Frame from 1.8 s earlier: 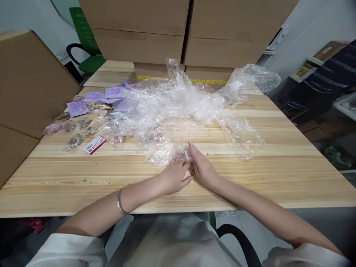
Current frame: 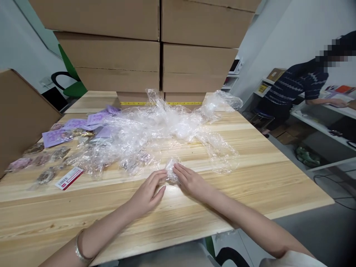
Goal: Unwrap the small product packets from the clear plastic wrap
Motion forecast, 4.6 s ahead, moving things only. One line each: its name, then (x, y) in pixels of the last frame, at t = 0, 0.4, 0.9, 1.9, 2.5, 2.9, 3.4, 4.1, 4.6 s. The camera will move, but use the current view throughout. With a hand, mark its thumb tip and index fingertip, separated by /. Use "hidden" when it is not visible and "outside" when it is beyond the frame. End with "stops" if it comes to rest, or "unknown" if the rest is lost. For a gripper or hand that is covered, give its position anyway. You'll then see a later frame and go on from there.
small film-wrapped bundle: (172, 171) (256, 129) (243, 117) (223, 98) stops
clear plastic wrap sheet: (221, 104) (221, 104) (216, 103) (162, 165) (165, 189) (151, 149) (198, 142) (160, 212) (160, 199)
left hand: (164, 187)/(169, 176) (161, 180)/(164, 174) (163, 179)/(166, 171) (154, 174)/(157, 162) (149, 170)/(155, 175) (129, 137)/(133, 143) (183, 180)/(184, 143) (145, 174)/(150, 177) (97, 164)/(89, 179)
right hand: (182, 181)/(170, 170) (262, 124)/(256, 127) (218, 105)/(225, 98) (167, 209)/(157, 208) (196, 149)/(198, 136) (205, 141)/(206, 149) (202, 148)/(199, 143) (188, 159)/(186, 160) (202, 149)/(212, 146)

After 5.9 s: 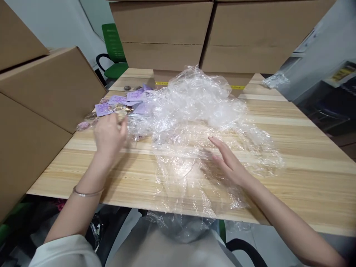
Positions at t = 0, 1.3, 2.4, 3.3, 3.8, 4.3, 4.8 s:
clear plastic wrap sheet: (189, 174) (196, 186) (199, 169) (198, 164) (195, 165) (192, 167) (192, 167)
small silvery-brown packets: (120, 119) (194, 162) (199, 166) (199, 166) (197, 168) (193, 169) (193, 168)
left hand: (127, 120)/(122, 123) (201, 160)/(194, 148) (163, 158)/(165, 164) (162, 171)/(174, 160) (157, 156)/(148, 162) (159, 176)/(167, 169) (156, 160)/(154, 159)
right hand: (212, 156)/(209, 138) (207, 173)/(201, 162) (246, 165)/(244, 174) (235, 178)/(224, 163) (238, 167)/(239, 172) (233, 182)/(222, 173) (233, 162)/(243, 167)

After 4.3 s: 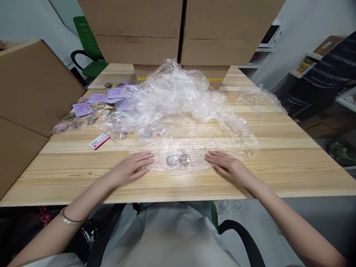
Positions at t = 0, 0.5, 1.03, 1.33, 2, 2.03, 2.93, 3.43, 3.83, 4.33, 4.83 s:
clear plastic wrap sheet: (178, 158) (178, 158) (177, 156) (167, 156) (155, 158) (155, 158) (179, 154) (184, 155) (260, 122) (236, 81) (229, 82)
small silvery-brown packets: (179, 159) (179, 159) (178, 157) (179, 158) (166, 158) (166, 158) (179, 156) (184, 154) (262, 120) hidden hidden
clear plastic wrap sheet: (259, 98) (259, 98) (259, 98) (259, 98) (259, 98) (259, 98) (259, 98) (259, 98) (259, 98) (259, 98) (249, 86)
left hand: (146, 170)/(154, 162) (143, 156)/(141, 155) (187, 175)/(187, 156) (185, 176)/(187, 158) (146, 178)/(143, 164) (145, 178)/(142, 163) (177, 176)/(186, 161) (176, 152)/(172, 153) (175, 150)/(180, 152) (174, 150)/(179, 155) (181, 155)/(184, 160)
right hand: (215, 167)/(205, 160) (215, 149)/(224, 152) (201, 170)/(202, 163) (191, 156)/(185, 141) (170, 168)/(160, 160) (170, 169)/(160, 159) (186, 162)/(183, 141) (187, 161)/(184, 154) (276, 117)/(271, 121) (243, 83)/(246, 86) (251, 86)/(246, 87)

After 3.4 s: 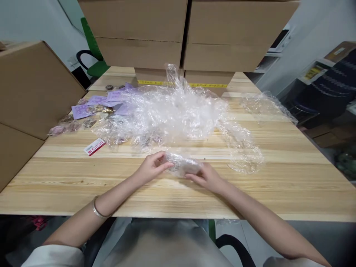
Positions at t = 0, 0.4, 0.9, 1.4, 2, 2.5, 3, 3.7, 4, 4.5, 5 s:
clear plastic wrap sheet: (182, 165) (266, 134) (242, 87) (234, 88) stops
small silvery-brown packets: (181, 165) (268, 133) hidden hidden hidden hidden hidden hidden hidden hidden hidden
clear plastic wrap sheet: (267, 106) (267, 106) (267, 106) (255, 94) (158, 160) (101, 193) (133, 202) (147, 194) (137, 194) (147, 189) (149, 180)
left hand: (173, 163)/(169, 163) (172, 162)/(177, 163) (171, 161)/(177, 165) (177, 168)/(181, 173) (147, 166)/(141, 146) outside/(3, 221) (94, 179)/(107, 172) (116, 154)/(117, 153) (119, 144)/(123, 141) (85, 116)/(88, 112) (114, 108)/(118, 98)
right hand: (185, 174)/(182, 165) (284, 132)/(278, 136) (248, 91)/(252, 94) (258, 96)/(252, 96) (168, 204)/(162, 202) (162, 190)/(162, 179) (187, 142)/(177, 148) (230, 128)/(239, 118) (158, 193)/(152, 170) (162, 192)/(157, 170) (162, 188)/(158, 167)

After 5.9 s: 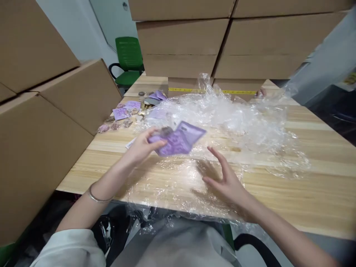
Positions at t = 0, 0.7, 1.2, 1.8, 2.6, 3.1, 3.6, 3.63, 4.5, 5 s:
clear plastic wrap sheet: (181, 189) (181, 189) (181, 189) (181, 189) (186, 188) (182, 186) (186, 183) (186, 183) (184, 178) (185, 177)
purple sachets: (177, 139) (205, 170) (211, 171) (205, 178) (197, 173) (192, 171) stops
small clear packet with round brown item: (165, 131) (130, 142) stops
left hand: (166, 140)/(165, 132) (129, 137)/(129, 148) (162, 170)/(166, 166) (205, 197)/(216, 167) (200, 188)/(205, 161) (189, 209)/(193, 195) (149, 186)/(153, 173) (149, 192)/(155, 176) (154, 188)/(159, 185) (149, 201)/(158, 189)
right hand: (201, 174)/(210, 146) (212, 160)/(209, 164) (215, 161)/(214, 160) (217, 155)/(215, 142) (215, 231)/(203, 198) (229, 199)/(214, 192) (226, 171)/(236, 182) (226, 170)/(236, 181) (221, 179)/(214, 168) (223, 164)/(223, 168)

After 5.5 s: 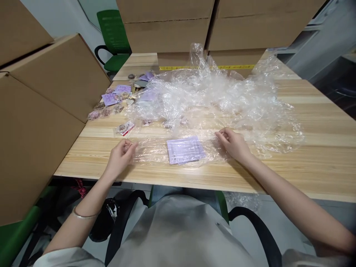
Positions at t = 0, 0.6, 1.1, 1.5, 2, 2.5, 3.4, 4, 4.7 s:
clear plastic wrap sheet: (178, 151) (180, 150) (186, 154) (185, 146) (186, 153) (179, 152) (165, 155) (194, 156) (189, 158)
purple sachets: (185, 151) (186, 149) (190, 155) (194, 145) (192, 152) (194, 152) (186, 158) (184, 158) (188, 159)
left hand: (136, 144)/(133, 148) (163, 162)/(173, 145) (140, 154)/(144, 155) (145, 140)/(148, 139) (159, 153)/(167, 140) (192, 162)/(201, 149) (151, 170)/(153, 165) (192, 166)/(204, 156) (195, 181)/(203, 160)
right hand: (216, 134)/(218, 138) (213, 158)/(199, 143) (230, 154)/(222, 157) (224, 138)/(226, 144) (227, 156)/(230, 152) (211, 162)/(213, 152) (191, 169)/(184, 154) (193, 170)/(189, 162) (190, 181)/(191, 152)

